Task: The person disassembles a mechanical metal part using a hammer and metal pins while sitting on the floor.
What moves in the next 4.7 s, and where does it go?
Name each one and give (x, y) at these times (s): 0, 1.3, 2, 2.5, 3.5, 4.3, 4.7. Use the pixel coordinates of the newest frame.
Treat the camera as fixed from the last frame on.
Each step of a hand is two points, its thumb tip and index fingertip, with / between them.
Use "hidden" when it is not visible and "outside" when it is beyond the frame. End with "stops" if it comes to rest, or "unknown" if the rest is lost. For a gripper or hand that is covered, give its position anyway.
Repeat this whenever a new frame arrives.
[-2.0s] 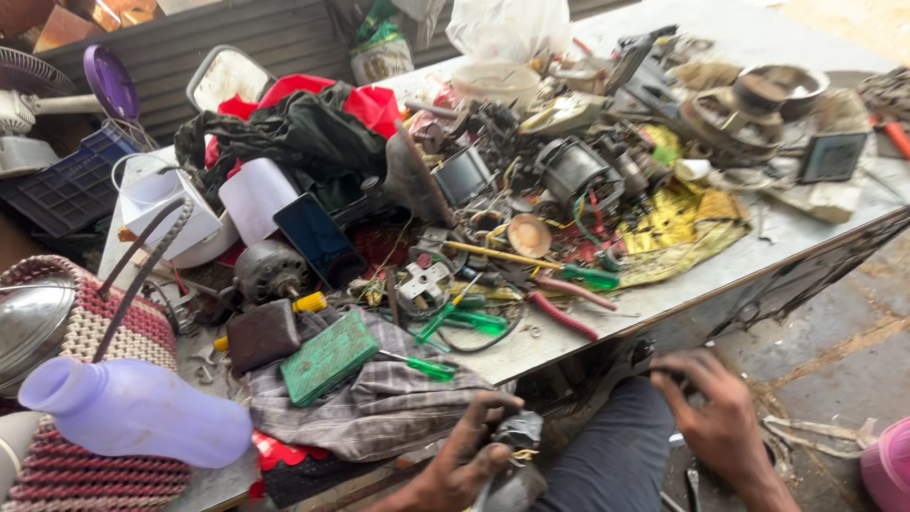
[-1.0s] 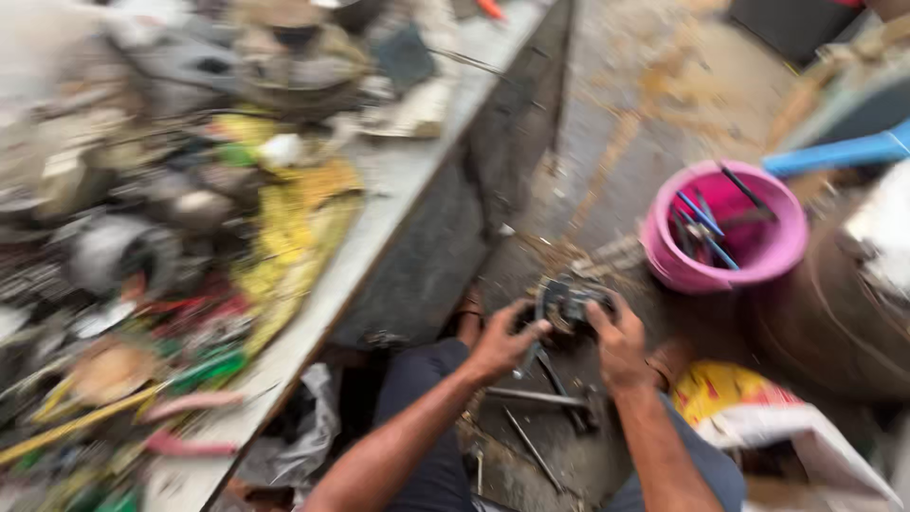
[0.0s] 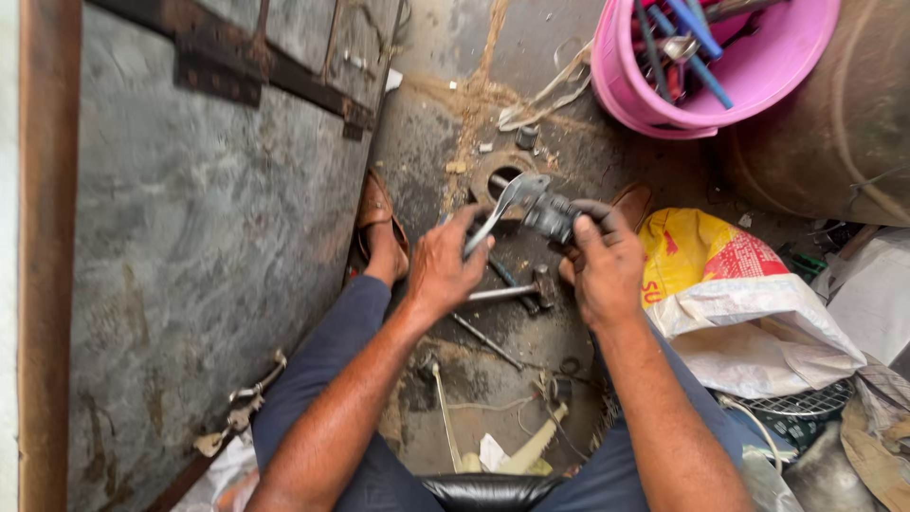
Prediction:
metal lever with black bracket: (520, 203) (493, 220) (510, 181) (512, 179) (513, 180) (507, 168) (506, 169)
left hand: (488, 238)/(482, 208) (495, 251)/(483, 221) (503, 208)/(498, 184) (505, 203)/(495, 176) (505, 202)/(497, 176) (499, 188)/(489, 163) (479, 171)/(490, 154)
right hand: (575, 220)/(571, 208) (631, 222)/(630, 206) (629, 240)/(628, 227) (623, 239)/(622, 226) stops

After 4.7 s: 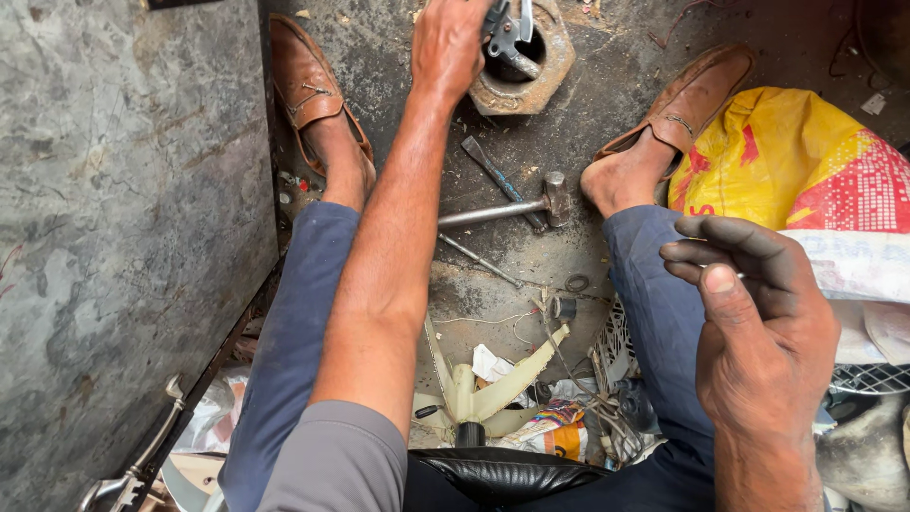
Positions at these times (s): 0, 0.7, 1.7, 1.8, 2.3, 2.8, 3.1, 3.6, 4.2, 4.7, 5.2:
metal lever with black bracket: (512, 28) (521, 40) (508, 60) stops
steel hammer: (518, 209) (518, 209) (518, 209) (517, 209) (550, 233) (566, 231) (565, 229) (589, 229) (580, 238) (582, 271) (578, 247)
blue steel chisel: (502, 182) (502, 182) (502, 182) (502, 182) (502, 182) (502, 182) (506, 181) (484, 197) (510, 187) (606, 122) (570, 79)
left hand: (469, 19)/outside (521, 60)/(510, 3) (507, 225)/(492, 202) (504, 197)/(484, 191) (568, 239)/(555, 253) (524, 189)/(496, 205) (529, 192)/(511, 201) (489, 197)/(492, 193) (533, 209)/(510, 183) (661, 151)/(641, 126) (614, 85)/(596, 69)
right hand: (715, 269)/(714, 234) (708, 264)/(708, 233) (713, 276)/(717, 234) (709, 276)/(714, 234) (618, 255)/(638, 233) (576, 272)/(593, 248) (574, 275)/(590, 250) (588, 224)/(578, 217) (577, 220)/(572, 225) (578, 257)/(578, 233) (586, 273)/(599, 232)

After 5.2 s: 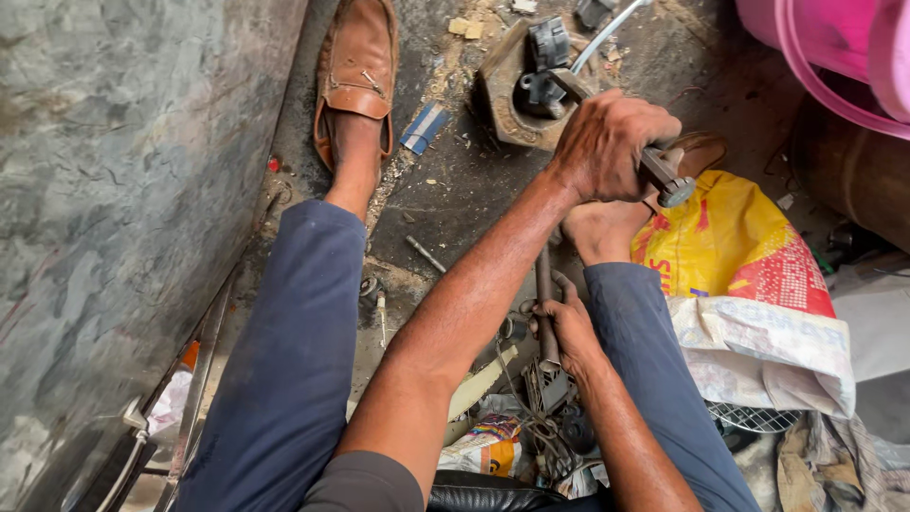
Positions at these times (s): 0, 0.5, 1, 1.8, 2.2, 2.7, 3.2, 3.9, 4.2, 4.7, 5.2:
steel hammer: (543, 284) (547, 281) (552, 282) (600, 288) (815, 441) (763, 382) (863, 428) (808, 429) (772, 354) (742, 294) (702, 274)
blue steel chisel: (628, 139) (612, 137) (612, 134) (614, 139) (607, 144) (618, 152) (594, 159) (617, 140) (619, 152) (622, 169) (603, 151)
left hand: (672, 163)/(658, 141) (663, 145)/(639, 142) (662, 140)/(635, 141) (659, 134)/(632, 146) (644, 140)/(618, 145) (656, 152)/(636, 147) (632, 149)/(613, 144) (672, 145)/(630, 142) (658, 157)/(649, 129) (663, 168)/(654, 148) (648, 161)/(648, 136)
right hand: (540, 310)/(552, 273) (544, 310)/(553, 271) (548, 313)/(558, 273) (579, 295)/(589, 278) (743, 412)/(730, 387) (674, 364)/(682, 379) (767, 379)/(733, 355) (734, 323)/(703, 317) (706, 295)/(682, 299) (691, 325)/(675, 340) (698, 311)/(657, 311)

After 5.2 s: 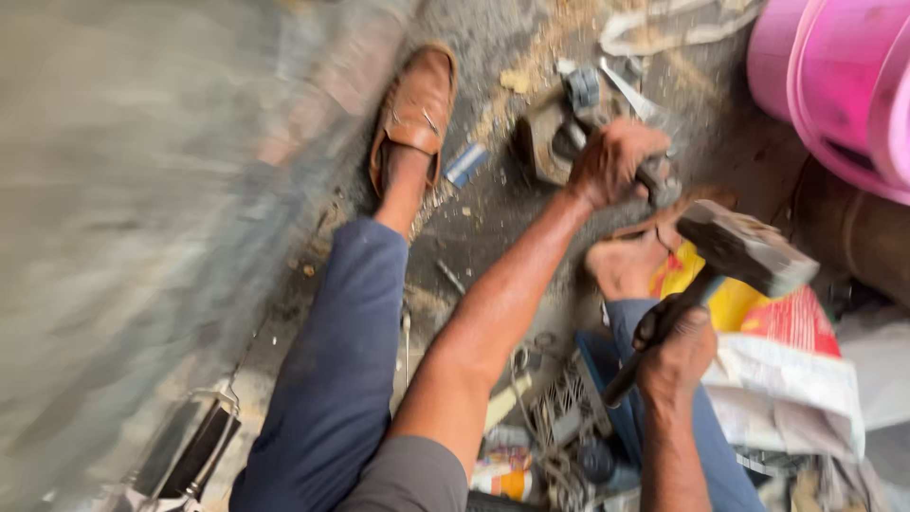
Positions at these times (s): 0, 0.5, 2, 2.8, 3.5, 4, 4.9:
steel hammer: (707, 284) (748, 350) (671, 329) (663, 329) (637, 345) (697, 382) (792, 497)
blue steel chisel: (631, 161) (661, 236) (541, 206) stops
black switch housing piece: hidden hidden (524, 37) (569, 61) (546, 79) outside hidden
left hand: (667, 176)/(668, 155) (690, 233)/(690, 243) (530, 43)/(531, 28) (587, 61)/(587, 55) (579, 88)/(548, 68) outside (679, 450)/(730, 433)
right hand: (703, 315)/(664, 315) (736, 386)/(699, 387) (656, 344)/(652, 357) (648, 344)/(644, 360) (627, 336)/(621, 338) (716, 349)/(701, 369) (845, 479)/(836, 479)

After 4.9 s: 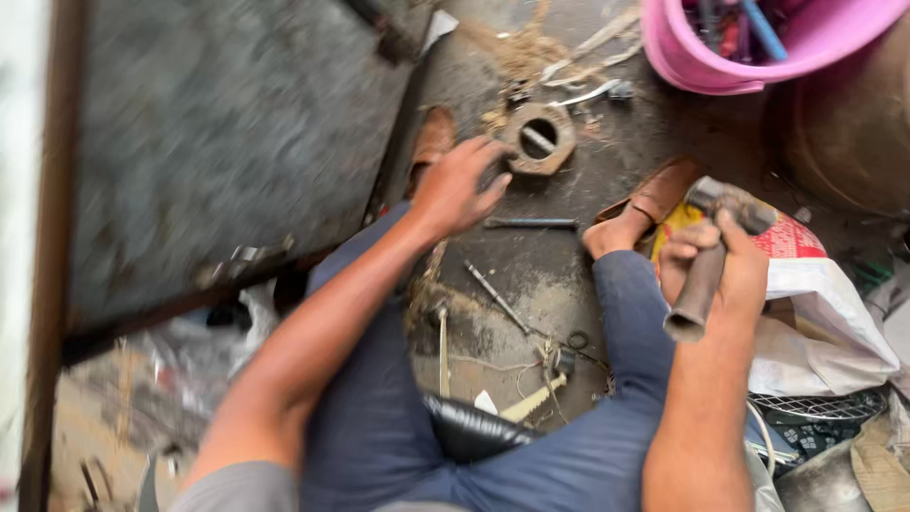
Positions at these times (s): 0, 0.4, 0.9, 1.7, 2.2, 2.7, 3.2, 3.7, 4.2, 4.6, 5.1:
metal lever with black bracket: (603, 91) (603, 91) (613, 99) (586, 167) (552, 146) (553, 147) (556, 146) (547, 130) (523, 100) (522, 100) (539, 95)
steel hammer: (711, 253) (708, 239) (683, 229) (644, 207) (616, 191) (596, 190) (592, 196) stops
left hand: (508, 178)/(510, 148) (577, 130)/(581, 120) (598, 112)/(605, 102) (577, 185)/(585, 143) (546, 163)/(554, 101) (528, 151)/(544, 127) (527, 154)/(542, 134) (524, 132)/(529, 113) (513, 117)/(511, 102) (509, 117)/(511, 102) (523, 125)/(525, 98)
right hand: (724, 213)/(719, 217) (709, 230)/(704, 233) (679, 223)/(671, 226) (624, 188)/(624, 194) (588, 178)/(604, 181) (572, 185)/(579, 189) (573, 193)/(568, 196) stops

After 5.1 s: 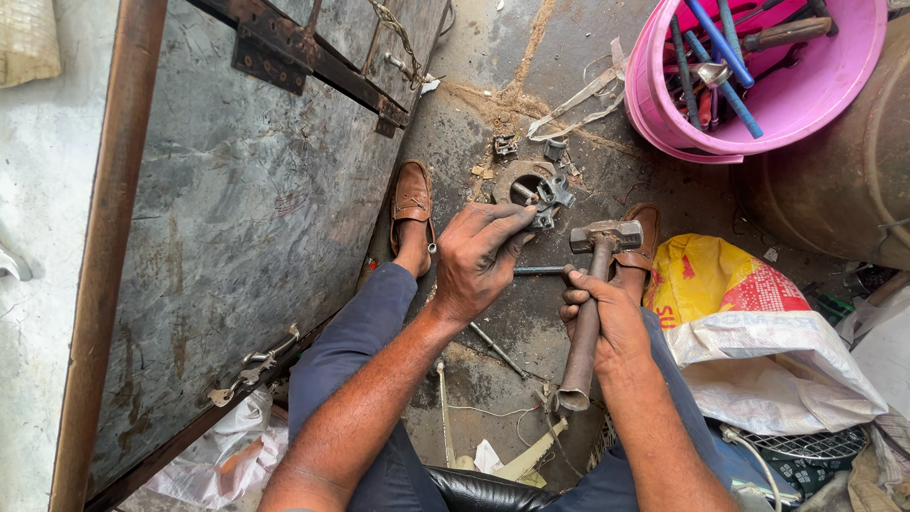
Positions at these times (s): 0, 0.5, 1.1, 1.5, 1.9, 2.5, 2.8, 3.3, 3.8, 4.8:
left hand: (530, 234)/(533, 210) (520, 219)/(519, 200) (517, 217)/(514, 193) (520, 219)/(514, 196) (525, 227)/(527, 213) (522, 237)/(528, 231) (524, 236)/(525, 232) (523, 222)/(522, 200) (516, 219)/(517, 203) (529, 242)/(529, 225)

